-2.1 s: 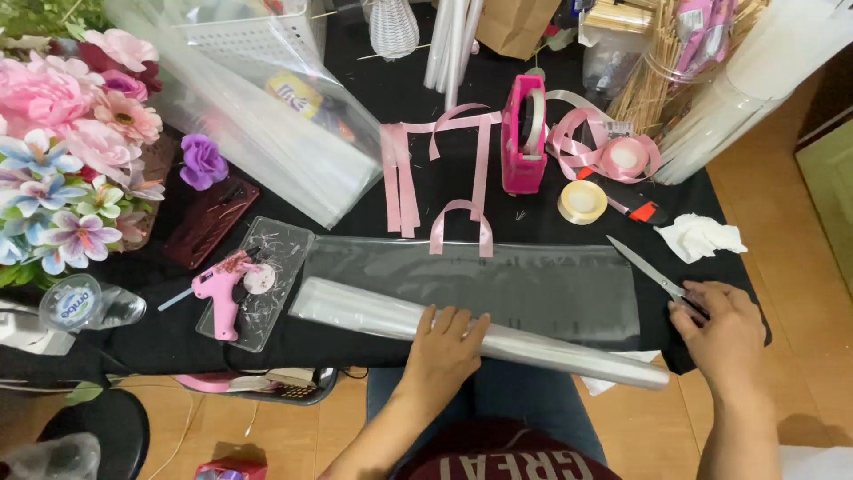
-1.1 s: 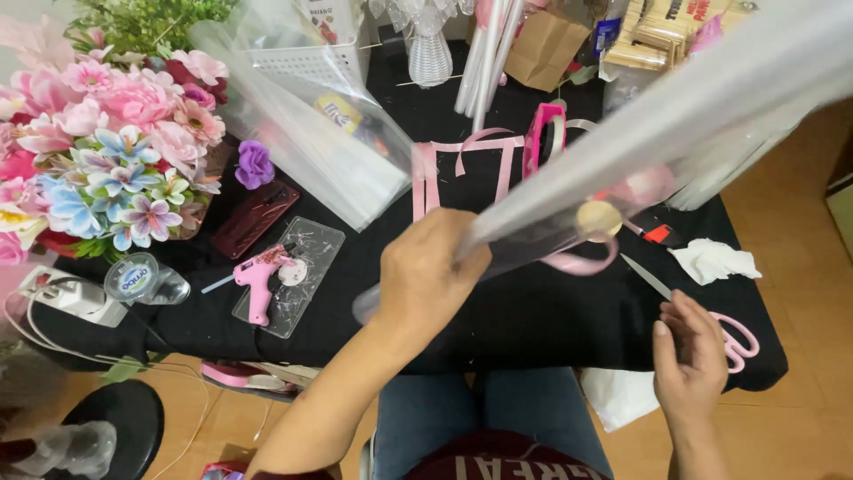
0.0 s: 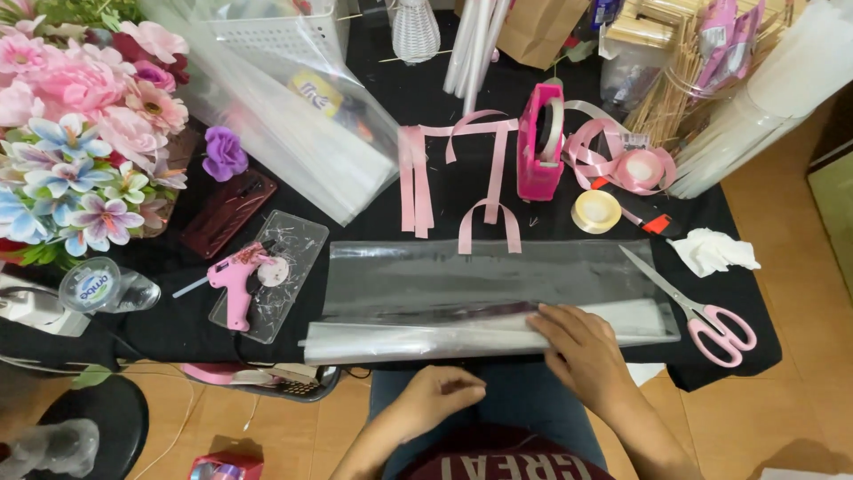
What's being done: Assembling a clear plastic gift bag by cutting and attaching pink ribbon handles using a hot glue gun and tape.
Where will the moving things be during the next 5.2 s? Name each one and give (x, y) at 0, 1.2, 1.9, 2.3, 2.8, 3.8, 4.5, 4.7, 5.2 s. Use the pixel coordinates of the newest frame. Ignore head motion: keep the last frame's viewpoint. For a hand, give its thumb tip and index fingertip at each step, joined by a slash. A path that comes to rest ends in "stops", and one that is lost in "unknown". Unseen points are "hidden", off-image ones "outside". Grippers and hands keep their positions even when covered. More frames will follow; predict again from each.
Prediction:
pink-handled scissors: (693, 309) (693, 309) (696, 309) (559, 286) (508, 295) (495, 313) stops
short pink ribbon strip: (496, 175) (496, 175) (496, 175) (496, 175) (496, 175) (511, 142) (475, 282) (457, 281) (435, 274)
left hand: (484, 391)/(488, 390) (429, 333)/(455, 326) (459, 341)/(457, 324) (472, 348)/(470, 329) (473, 259)/(470, 260) (484, 165)/(479, 159) (440, 277)/(450, 280) (429, 273)/(434, 276) (419, 267)/(422, 267)
right hand: (550, 346)/(533, 321) (558, 333)/(558, 300) (702, 324)/(701, 299) (569, 311)/(558, 278) (519, 308)/(511, 285) (621, 332)/(606, 319) (493, 288)/(493, 284) (460, 295)/(463, 280) (450, 288)/(444, 280)

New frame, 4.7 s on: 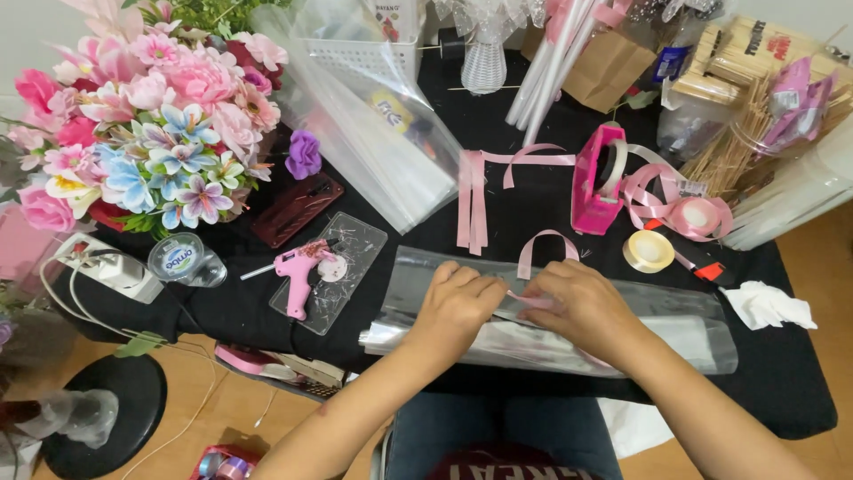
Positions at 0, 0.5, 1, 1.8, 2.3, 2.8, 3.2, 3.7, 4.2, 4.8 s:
short pink ribbon strip: (522, 299) (498, 290) (458, 235) (437, 233) (436, 237) (435, 239) (431, 250) (430, 249) (426, 246) (431, 281)
left hand: (497, 287)/(502, 291) (482, 282)/(485, 282) (450, 240)/(454, 231) (427, 251)/(428, 233) (410, 243)/(419, 230) (417, 251)/(423, 237) (421, 260)/(423, 251) (418, 275)/(420, 276) (431, 290)/(422, 277) (428, 295)/(420, 276)
right hand: (522, 312)/(527, 298) (513, 304)/(507, 296) (471, 248)/(473, 244) (456, 257)/(439, 233) (475, 253)/(462, 244) (449, 265)/(440, 241) (441, 271)/(434, 247) (441, 276)/(434, 250) (437, 276)/(431, 252) (427, 272)/(404, 253)

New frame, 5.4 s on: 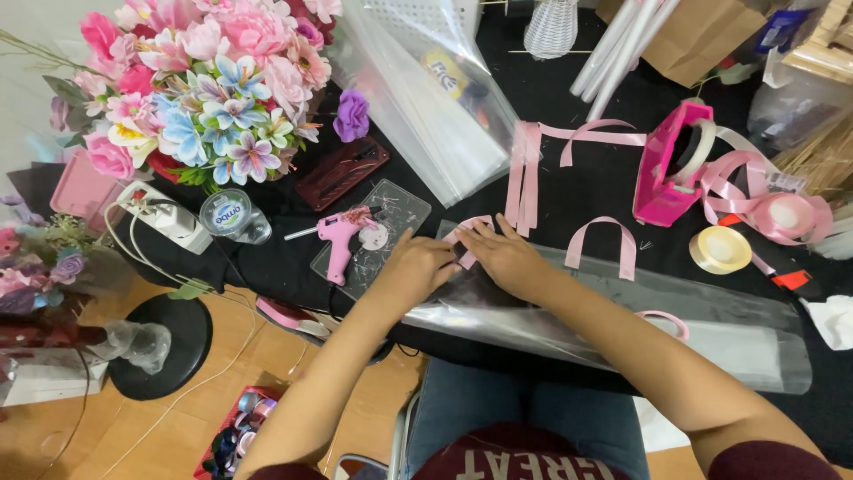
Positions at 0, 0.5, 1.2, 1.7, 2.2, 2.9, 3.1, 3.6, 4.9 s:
short pink ribbon strip: (469, 228) (463, 231) (456, 248) (453, 249) (454, 247) (454, 248) (451, 249) (454, 250) (459, 250)
pink hot glue gun: (339, 237) (339, 237) (339, 237) (339, 237) (336, 231) (331, 214) (315, 230) (400, 253) (414, 247)
left hand: (458, 269)/(455, 259) (481, 287)/(460, 265) (486, 293)/(456, 265) (486, 292)/(453, 266) (351, 253)/(330, 247) (358, 243)/(347, 233) (342, 245)/(347, 235) (410, 270)/(404, 270) (428, 264)/(402, 254)

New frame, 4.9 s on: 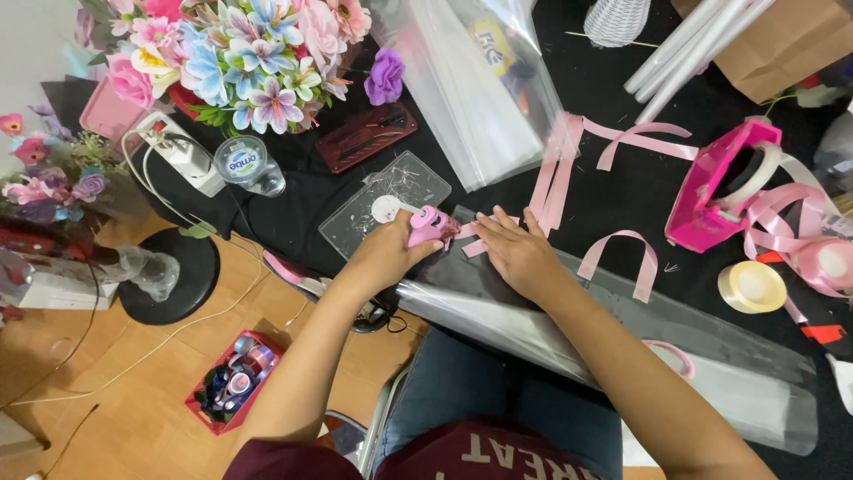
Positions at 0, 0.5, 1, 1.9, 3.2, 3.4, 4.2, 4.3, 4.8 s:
pink hot glue gun: (428, 227) (432, 227) (425, 225) (439, 246) (448, 245) (454, 242) (450, 235) (451, 235) (442, 230)
left hand: (439, 247)/(414, 232) (441, 251)/(419, 229) (435, 246)/(410, 226) (452, 265)/(429, 247) (454, 270)/(431, 248) (456, 267)/(434, 243) (457, 258)/(436, 239) (459, 259)/(437, 238) (454, 250)/(429, 234)

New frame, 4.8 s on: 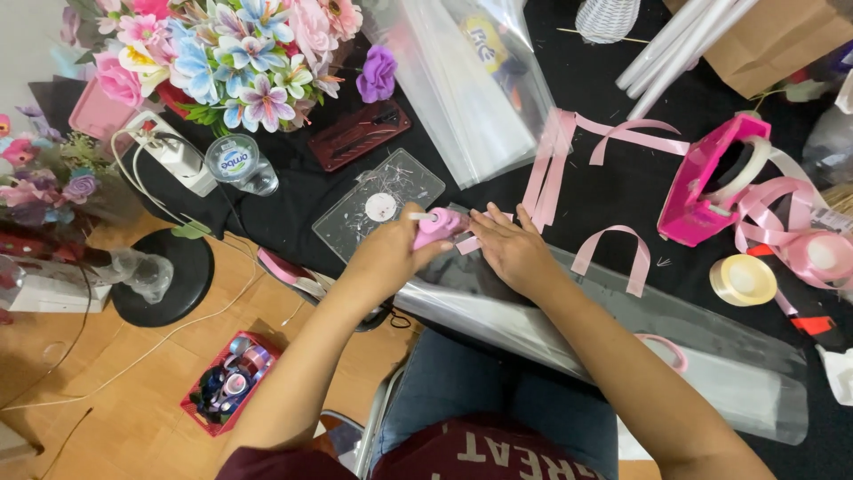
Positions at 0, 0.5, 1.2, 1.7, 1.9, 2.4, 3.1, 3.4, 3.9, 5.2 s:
short pink ribbon strip: (469, 241) (464, 233) (463, 233) (461, 235) (463, 234) (467, 233) (478, 232) (492, 236) (493, 235) (648, 238)
pink hot glue gun: (436, 227) (329, 199) (347, 196) (346, 206) stops
left hand: (447, 247)/(423, 231) (338, 208)/(335, 214) (355, 203)/(322, 210) (492, 295)/(493, 276) (486, 297)/(487, 269) (491, 290)/(484, 273) (500, 277)/(474, 261) (490, 278)/(472, 274) (474, 266)/(474, 272) (619, 262)/(628, 242)
right hand: (479, 243)/(465, 222) (479, 242)/(464, 222) (479, 244)/(463, 220) (478, 250)/(463, 223) (479, 249)/(465, 222) (480, 242)/(468, 221) (495, 231)/(487, 231) (494, 220)/(487, 222) (498, 225)/(491, 222) (670, 278)/(675, 246)

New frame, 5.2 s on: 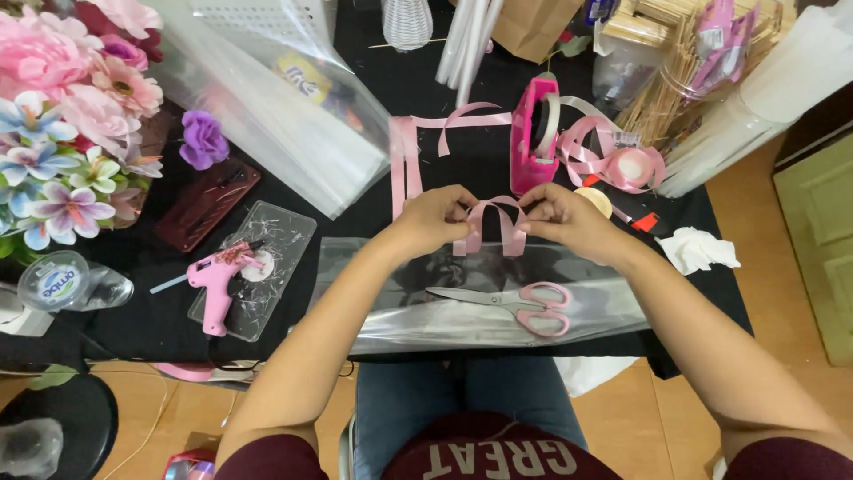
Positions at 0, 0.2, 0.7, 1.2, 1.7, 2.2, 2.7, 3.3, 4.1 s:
left hand: (473, 234)/(476, 213) (467, 232)/(470, 212) (462, 231)/(467, 225) (458, 240)/(464, 228) (458, 245)/(464, 226) (456, 236)/(456, 219) (487, 285)/(460, 253) (485, 280)/(455, 250) (486, 283)/(455, 244)
right hand: (522, 230)/(516, 203) (521, 229)/(520, 222) (511, 238)/(503, 223) (514, 242)/(504, 224) (513, 243)/(504, 225) (517, 237)/(514, 216) (525, 288)/(508, 257) (523, 277)/(508, 254) (525, 282)/(509, 244)

